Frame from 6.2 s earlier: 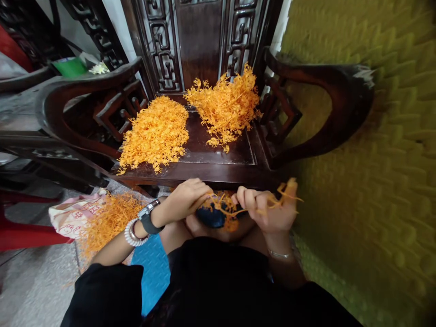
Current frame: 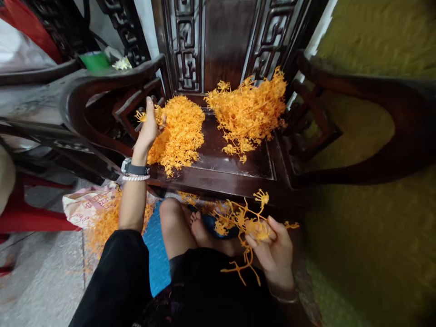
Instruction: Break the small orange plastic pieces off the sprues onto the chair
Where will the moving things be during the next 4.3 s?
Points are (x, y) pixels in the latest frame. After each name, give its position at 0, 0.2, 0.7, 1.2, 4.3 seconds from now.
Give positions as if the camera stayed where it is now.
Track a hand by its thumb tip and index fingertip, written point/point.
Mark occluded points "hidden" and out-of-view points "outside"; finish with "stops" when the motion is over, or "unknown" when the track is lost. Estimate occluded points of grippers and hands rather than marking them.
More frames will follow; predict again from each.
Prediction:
orange plastic sprue bunch: (249, 229) (248, 222) (246, 224) (231, 225) (314, 255)
right hand: (266, 216)/(276, 239) (265, 208)/(272, 232) (253, 215)/(259, 238) (233, 219)/(227, 230) (315, 262)/(296, 247)

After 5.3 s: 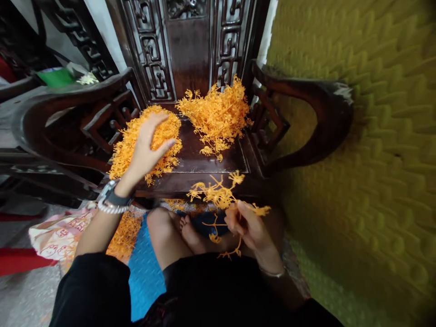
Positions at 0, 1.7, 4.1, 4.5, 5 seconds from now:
orange plastic sprue bunch: (225, 202) (228, 206) hidden (180, 270) (199, 302)
left hand: (175, 141)/(167, 116) (126, 146)/(115, 150) unknown
right hand: (237, 200)/(233, 228) (250, 201)/(252, 227) (243, 262)/(228, 256) (159, 293)/(157, 304) (191, 323)/outside

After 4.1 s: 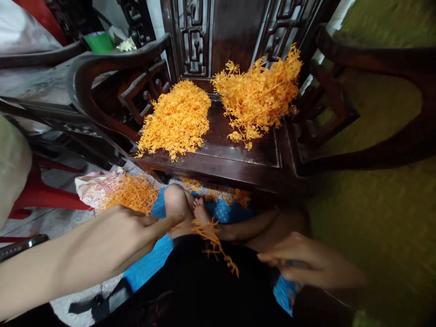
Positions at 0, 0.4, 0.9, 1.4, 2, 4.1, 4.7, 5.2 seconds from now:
orange plastic sprue bunch: hidden (204, 245) (214, 278) (248, 226) (228, 200) hidden (221, 197) (233, 218)
right hand: (264, 256)/(248, 246) (184, 259)/(179, 267) (208, 293)/(214, 311) (249, 194)/(245, 212) (236, 183)/(247, 194) unknown

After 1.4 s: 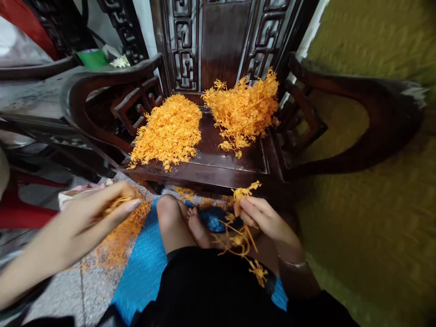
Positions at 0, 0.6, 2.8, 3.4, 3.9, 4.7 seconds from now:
orange plastic sprue bunch: (242, 232) (222, 207) hidden (215, 205) (227, 226) (228, 209)
left hand: (139, 209)/(130, 213) (199, 201)/(201, 192) (164, 211)/(162, 236) (197, 196)/(207, 217) (208, 214)/(198, 228) (206, 209)/(203, 229)
right hand: (241, 200)/(238, 218) (228, 191)/(239, 201) unknown

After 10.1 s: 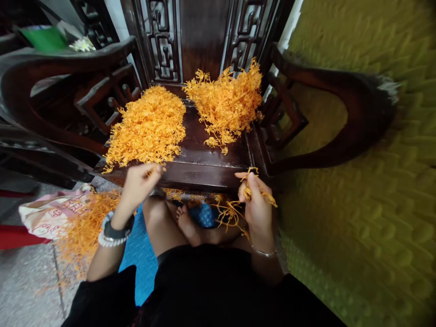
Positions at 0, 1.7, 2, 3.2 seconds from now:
orange plastic sprue bunch: (240, 204) (254, 221) (246, 220) (250, 231)
small orange plastic pieces: hidden (221, 194) (152, 182) hidden
left hand: (162, 171)/(152, 184) (213, 188)/(205, 196) (142, 185)/(145, 167) unknown
right hand: (252, 175)/(237, 177) (249, 196)/(235, 236) (219, 227)/(229, 217) (262, 207)/(259, 225)

